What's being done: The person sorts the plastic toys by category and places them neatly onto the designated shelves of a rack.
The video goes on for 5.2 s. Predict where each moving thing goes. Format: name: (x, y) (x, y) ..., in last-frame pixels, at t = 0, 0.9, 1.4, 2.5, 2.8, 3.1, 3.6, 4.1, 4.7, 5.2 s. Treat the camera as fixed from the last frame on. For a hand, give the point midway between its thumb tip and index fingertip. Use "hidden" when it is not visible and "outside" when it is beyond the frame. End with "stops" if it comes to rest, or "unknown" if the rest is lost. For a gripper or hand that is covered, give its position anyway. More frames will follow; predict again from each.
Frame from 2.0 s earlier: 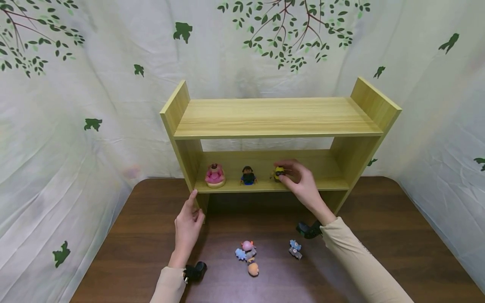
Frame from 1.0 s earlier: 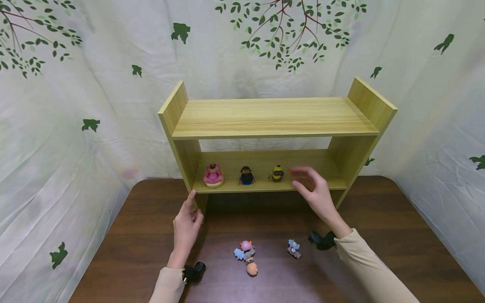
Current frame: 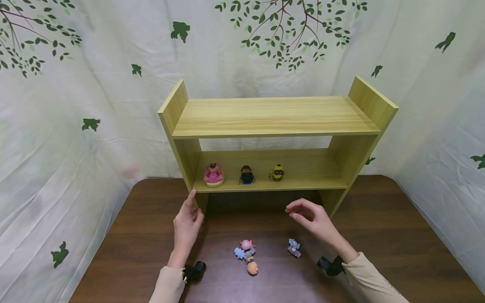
small light blue figurine: (293, 244) (293, 244) (293, 243) (296, 241) (296, 239) (295, 232) (294, 220) (298, 207) (303, 190) (303, 182)
right hand: (283, 213) (283, 234) (285, 242) (287, 242) (286, 239) (285, 232) (284, 220) (289, 207) (295, 190) (296, 181)

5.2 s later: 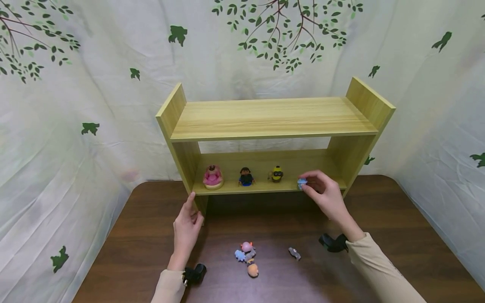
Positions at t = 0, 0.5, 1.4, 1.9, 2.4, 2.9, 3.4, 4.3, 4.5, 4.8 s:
right hand: (295, 182) (293, 176) (291, 173) (291, 174) (299, 174) (304, 181) (299, 193) (285, 220) (284, 226) (284, 234)

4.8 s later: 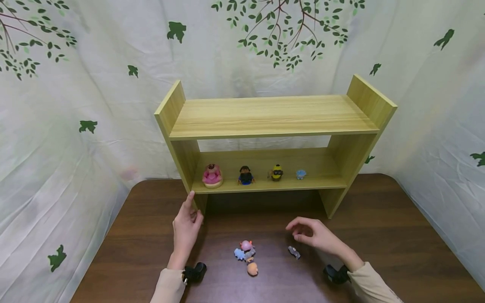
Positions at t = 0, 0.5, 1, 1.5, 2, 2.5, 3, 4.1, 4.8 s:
small gray and white figurine: (294, 252) (294, 252) (293, 251) (293, 251) (292, 248) (292, 245) (294, 234) (309, 207) (317, 194)
right hand: (284, 233) (283, 245) (283, 250) (283, 251) (282, 250) (282, 244) (283, 234) (299, 207) (307, 196)

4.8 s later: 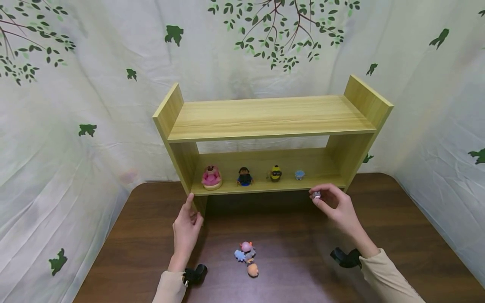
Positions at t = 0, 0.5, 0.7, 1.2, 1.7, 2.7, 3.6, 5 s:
small gray and white figurine: (316, 194) (319, 188) (320, 185) (322, 177) (324, 173) stops
right hand: (306, 196) (309, 188) (310, 186) (313, 178) (313, 172) (310, 171) (316, 169) (293, 197)

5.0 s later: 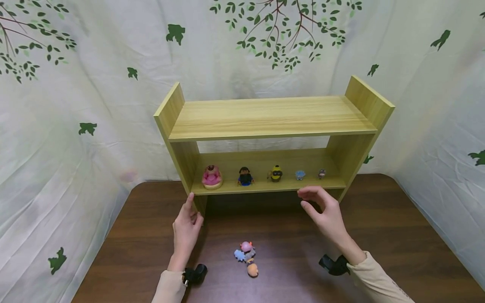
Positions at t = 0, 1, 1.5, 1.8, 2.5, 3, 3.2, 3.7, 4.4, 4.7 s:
peach round-headed doll figurine: (252, 268) (252, 268) (252, 268) (252, 268) (252, 271) (254, 273) (254, 270) (253, 260) (257, 239) (258, 227)
right hand: (293, 197) (259, 238) (250, 259) (246, 266) (245, 273) (245, 274) (244, 272) (243, 262) (248, 239) (248, 228)

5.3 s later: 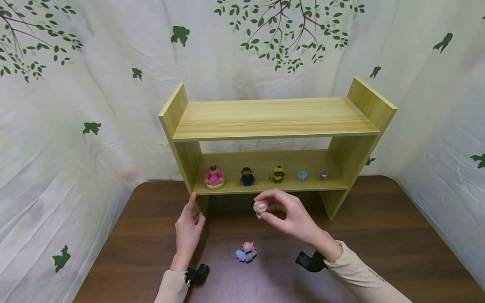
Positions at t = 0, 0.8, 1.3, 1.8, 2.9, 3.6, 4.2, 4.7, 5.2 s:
peach round-headed doll figurine: (261, 208) (257, 178) (252, 158) (241, 141) (221, 120) (204, 113) (200, 115) stops
right hand: (252, 208) (248, 179) (244, 160) (232, 143) (213, 120) (195, 114) (191, 114) (193, 116) (201, 114)

